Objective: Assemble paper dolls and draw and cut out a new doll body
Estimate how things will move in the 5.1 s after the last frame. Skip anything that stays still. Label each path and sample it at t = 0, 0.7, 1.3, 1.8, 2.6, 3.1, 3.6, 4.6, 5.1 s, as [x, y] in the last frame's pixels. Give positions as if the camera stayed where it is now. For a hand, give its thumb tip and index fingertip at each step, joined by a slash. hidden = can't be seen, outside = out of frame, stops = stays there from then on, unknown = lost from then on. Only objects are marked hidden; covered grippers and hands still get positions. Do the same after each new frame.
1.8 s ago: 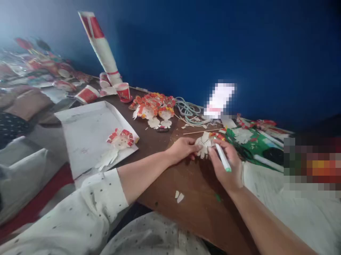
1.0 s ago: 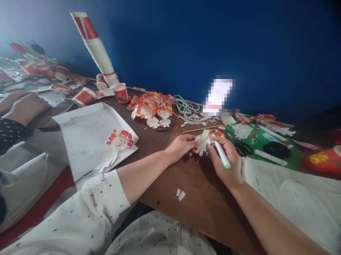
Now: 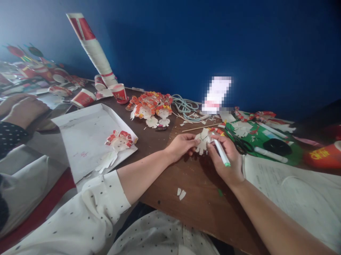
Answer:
white marker with green end: [222, 153] [222, 153] [224, 151] [228, 152] [221, 161] [211, 164] [207, 171] [206, 164] [195, 170]
white paper doll body: [203, 141] [202, 141] [201, 141] [196, 137] [195, 136] [196, 135] [196, 136] [198, 133] [197, 132]
left hand: [200, 140]/[201, 142] [198, 137]/[201, 138] [197, 136]/[200, 137] [193, 132]/[195, 134] [193, 132]/[194, 134] [193, 132]/[194, 133] [193, 132]/[194, 133] [193, 136]/[197, 132] [192, 136]/[195, 132]
right hand: [209, 145]/[212, 137] [208, 145]/[212, 137] [215, 142]/[217, 134] [215, 144]/[214, 135] [205, 157]/[203, 152] [200, 161]/[198, 160] [196, 166]/[195, 164] [200, 164]/[192, 158] [201, 158]/[195, 150]

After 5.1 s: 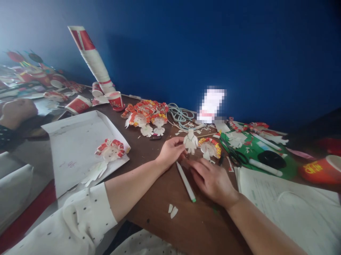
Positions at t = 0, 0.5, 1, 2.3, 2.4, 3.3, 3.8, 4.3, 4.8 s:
white paper doll body: [191, 142] [197, 148] [205, 150] [198, 154] [198, 154] [188, 151] [185, 147] [186, 149] [188, 152]
thick white glue pen: [265, 167] [265, 167] [265, 167] [265, 167] [265, 167] [265, 167] [265, 167] [260, 165] [278, 146]
left hand: [186, 147]/[189, 143] [191, 150]/[195, 147] [189, 139]/[189, 139] [199, 151]/[192, 153] [199, 151]/[193, 154] [189, 141]/[185, 144] [185, 138]/[181, 142] [186, 140]/[183, 143] [189, 142]/[186, 146]
right hand: [195, 170]/[188, 162] [203, 156]/[205, 150] [209, 155]/[210, 158] [202, 159]/[202, 162] [202, 159]/[203, 165] [210, 157]/[209, 159] [207, 167]/[198, 158] [266, 167]/[260, 163] [278, 143]/[275, 143]

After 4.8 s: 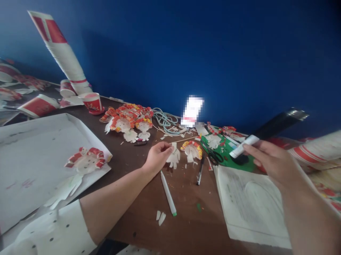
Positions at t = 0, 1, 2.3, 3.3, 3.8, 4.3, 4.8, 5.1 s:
white paper doll body: [174, 156] [177, 161] [178, 163] [178, 165] [178, 165] [178, 166] [180, 169] [180, 169]
thick white glue pen: [244, 147] [217, 146] [203, 149] [203, 149] [203, 149] [202, 147] [197, 145] [185, 159]
white and light blue tube: hidden hidden [238, 145] [215, 138] [219, 147] [217, 149] [216, 152] [215, 154]
small translucent pen cap: hidden hidden hidden hidden hidden hidden [192, 136] [176, 158]
left hand: [175, 146]/[172, 150] [178, 152]/[177, 154] [180, 154]/[179, 156] [179, 155]/[179, 157] [179, 156]/[179, 158] [180, 157]/[180, 158] [182, 155]/[179, 152] [181, 149]/[180, 149]
right hand: [244, 144]/[241, 143] [214, 145]/[217, 144] [241, 143]/[242, 143] [214, 140]/[211, 135] [217, 148]/[221, 143] [201, 153]/[203, 146] [202, 150]/[199, 148] [194, 157]/[190, 154]

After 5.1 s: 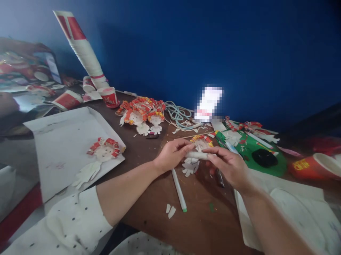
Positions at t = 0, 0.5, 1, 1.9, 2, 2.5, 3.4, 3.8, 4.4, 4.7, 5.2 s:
white paper doll body: [191, 165] [191, 165] [191, 165] [191, 158] [191, 159] [191, 163] [191, 163] [191, 163] [192, 160] stops
thick white glue pen: [198, 155] [210, 151] [232, 147] [226, 152] [222, 154] [216, 155] stops
small translucent pen cap: [188, 154] [195, 151] [172, 137] [176, 133] stops
left hand: [194, 144]/[193, 145] [200, 150]/[194, 147] [196, 160]/[187, 153] [192, 150]/[193, 148] [192, 151]/[195, 148] [194, 154]/[197, 151] stops
right hand: [208, 154]/[204, 151] [210, 148]/[208, 148] [227, 142]/[226, 148] [214, 148]/[217, 147] [211, 150]/[214, 148] [206, 154]/[209, 151] [208, 151]/[213, 150] stops

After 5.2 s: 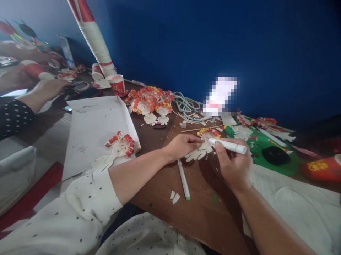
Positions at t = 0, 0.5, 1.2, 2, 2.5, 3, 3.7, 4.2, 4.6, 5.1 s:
white paper doll body: [200, 151] [199, 151] [190, 140] [192, 144] [193, 144] [191, 141] [189, 143] [187, 144] [185, 147] [185, 147]
paper doll head with red and yellow hair: [209, 135] [209, 135] [209, 135] [209, 135] [209, 135] [213, 125] [214, 133] [214, 136] [210, 139] [200, 139]
thick white glue pen: [228, 145] [226, 148] [209, 157] [205, 165] stops
left hand: [202, 144]/[205, 143] [201, 144]/[204, 142] [192, 132]/[193, 131] [194, 135]/[195, 134] [193, 135]/[195, 134] [191, 132]/[192, 131] [188, 136]/[188, 131] [186, 137]/[187, 137] [198, 133]/[193, 128] [193, 135]/[191, 130]
right hand: [217, 144]/[222, 142] [215, 145]/[219, 143] [207, 160]/[206, 154] [209, 149]/[209, 140] [234, 137]/[248, 125] [227, 125]/[224, 119] [218, 132]/[219, 135] [219, 135]/[220, 139] [214, 138]/[216, 139] [223, 146]/[226, 148]

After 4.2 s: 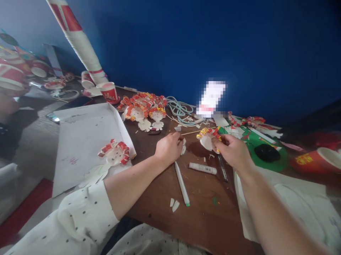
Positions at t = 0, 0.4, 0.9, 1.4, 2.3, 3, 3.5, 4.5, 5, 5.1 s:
paper doll head with red and yellow hair: [208, 139] [204, 142] [195, 142] [198, 146] stops
black ballpoint pen: [222, 167] [222, 167] [222, 167] [222, 167] [255, 150] [222, 147] [225, 143] [216, 148] stops
left hand: [181, 141]/[182, 141] [193, 137]/[187, 132] [188, 139]/[186, 134] [192, 144]/[189, 138] [200, 159]/[194, 159] [201, 159]/[197, 162] [198, 158]/[198, 160] [194, 163]/[196, 161] stops
right hand: [213, 138]/[214, 141] [209, 140]/[210, 141] [217, 149]/[220, 150] [209, 164]/[208, 163] [246, 152]/[248, 149] [209, 155]/[210, 149] [212, 155]/[207, 144] [204, 157]/[202, 150] stops

